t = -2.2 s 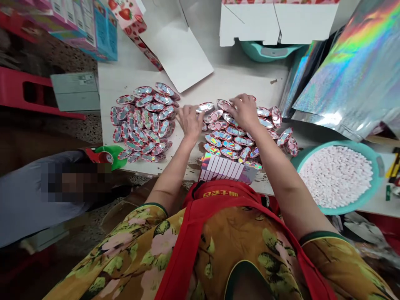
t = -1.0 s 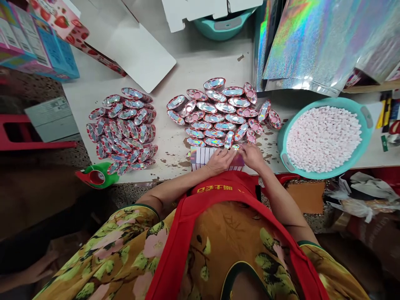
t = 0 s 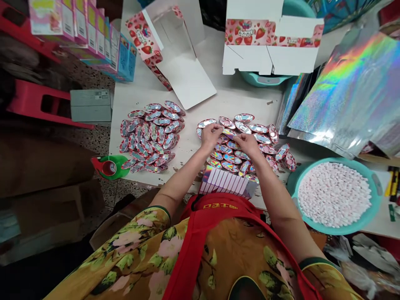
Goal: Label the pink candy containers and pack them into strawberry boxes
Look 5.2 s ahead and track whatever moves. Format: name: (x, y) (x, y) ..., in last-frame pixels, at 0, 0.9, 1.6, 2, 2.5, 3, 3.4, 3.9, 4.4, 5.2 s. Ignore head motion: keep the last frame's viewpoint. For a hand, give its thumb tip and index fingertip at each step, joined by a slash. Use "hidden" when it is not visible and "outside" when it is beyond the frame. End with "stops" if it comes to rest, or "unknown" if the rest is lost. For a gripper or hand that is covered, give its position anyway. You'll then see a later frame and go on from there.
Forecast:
left hand: (223, 130)/(221, 131) (233, 139)/(230, 138) (250, 183)/(251, 180) (246, 194)/(245, 196) (237, 165)/(231, 165) (207, 135)/(208, 137) (208, 133)/(207, 133) (242, 181)/(242, 175) (245, 181)/(243, 180) (247, 184)/(243, 185)
right hand: (231, 138)/(236, 144) (250, 156)/(253, 156) (256, 183)/(255, 185) (257, 182)/(255, 185) (242, 171)/(244, 175) (223, 128)/(224, 130) (223, 125)/(224, 122) (255, 171)/(256, 171) (257, 188)/(256, 189) (263, 182)/(258, 180)

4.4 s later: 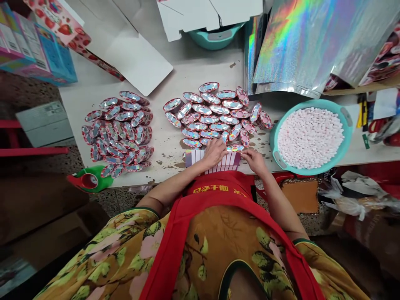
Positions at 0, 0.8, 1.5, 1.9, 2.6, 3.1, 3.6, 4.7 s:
folded sheet of holographic label strips: (214, 160) (213, 158) (213, 158) (213, 158) (208, 160) (210, 163) (217, 168) (213, 161)
left hand: (228, 152)/(226, 152) (227, 152)/(224, 154) (183, 124)/(184, 125) (182, 120)/(182, 120) (192, 153)/(190, 150) (185, 153)/(187, 152) (184, 171)/(190, 165) (211, 122)/(207, 123)
right hand: (240, 155)/(240, 156) (242, 146)/(240, 147) (197, 119)/(200, 122) (198, 115)/(200, 115) (213, 150)/(214, 148) (195, 155)/(194, 150) (191, 166)/(193, 167) (233, 119)/(218, 128)

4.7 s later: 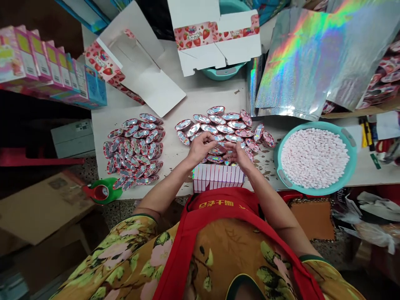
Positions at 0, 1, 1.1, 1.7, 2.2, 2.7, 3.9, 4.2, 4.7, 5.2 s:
left hand: (217, 142)/(214, 142) (244, 116)/(241, 115) (245, 116)/(241, 115) (247, 112)/(245, 111) (243, 111)/(244, 111) (242, 110)/(244, 112) (243, 111)/(244, 114) (242, 112)/(244, 115) (243, 110)/(244, 113) (244, 110)/(245, 111)
right hand: (237, 139)/(224, 146) (246, 124)/(247, 130) (246, 124)/(247, 131) (249, 121)/(250, 126) (253, 123)/(252, 127) (253, 125)/(253, 130) (250, 124)/(251, 129) (251, 124)/(251, 126) (252, 122)/(251, 127) (253, 123)/(257, 124)

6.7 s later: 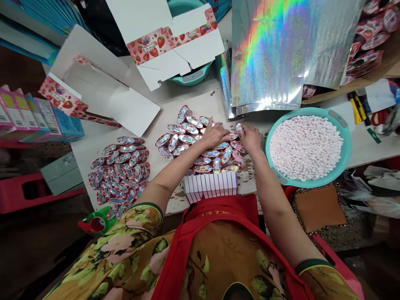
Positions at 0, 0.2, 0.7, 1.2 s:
pink oval candy container: (240, 129) (230, 134) stops
left hand: (229, 136)/(229, 134) (223, 136)/(224, 136) (217, 137)/(219, 135) (210, 183)/(210, 178)
right hand: (239, 131)/(241, 127) (231, 134)/(230, 128) (240, 148)/(239, 142) (228, 182)/(229, 184)

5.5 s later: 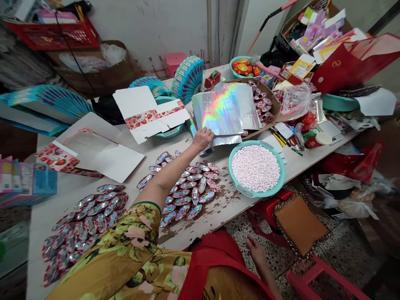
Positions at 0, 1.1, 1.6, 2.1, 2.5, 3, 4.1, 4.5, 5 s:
full holographic sticker sheet: (220, 110) hidden (272, 217) (288, 227) (279, 246) (272, 270) (249, 258) (234, 249) (213, 217)
left hand: (211, 134)/(212, 137) (215, 190)/(220, 184) (240, 203)/(232, 183) (263, 228)/(259, 215) (263, 245)/(258, 227) (250, 243)/(250, 241) (235, 240)/(230, 238) (218, 236)/(216, 236) (192, 221)/(188, 215)

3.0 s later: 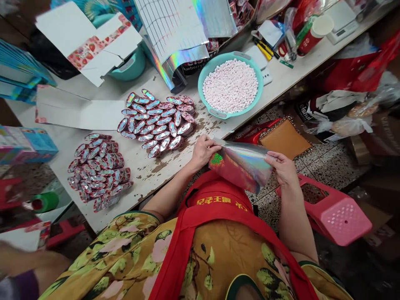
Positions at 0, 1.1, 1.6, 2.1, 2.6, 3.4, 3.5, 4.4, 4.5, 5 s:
full holographic sticker sheet: (241, 163) (224, 163) (214, 160) (181, 130) (180, 145) (182, 147) (182, 146) stops
left hand: (220, 146)/(220, 145) (208, 148)/(206, 150) (195, 150)/(195, 153) (157, 132)/(159, 132) (172, 145)/(181, 142) (177, 138)/(180, 135) (186, 135)/(189, 133) (184, 127)/(184, 130) (176, 116)/(174, 120) (162, 107)/(162, 110)
right hand: (264, 159)/(267, 154) (241, 152)/(243, 155) (228, 148)/(230, 150) (197, 134)/(197, 136) (178, 142)/(174, 133) (191, 130)/(198, 133) (191, 129)/(198, 133) (191, 122)/(196, 125) (189, 111)/(193, 119) (169, 104)/(176, 110)

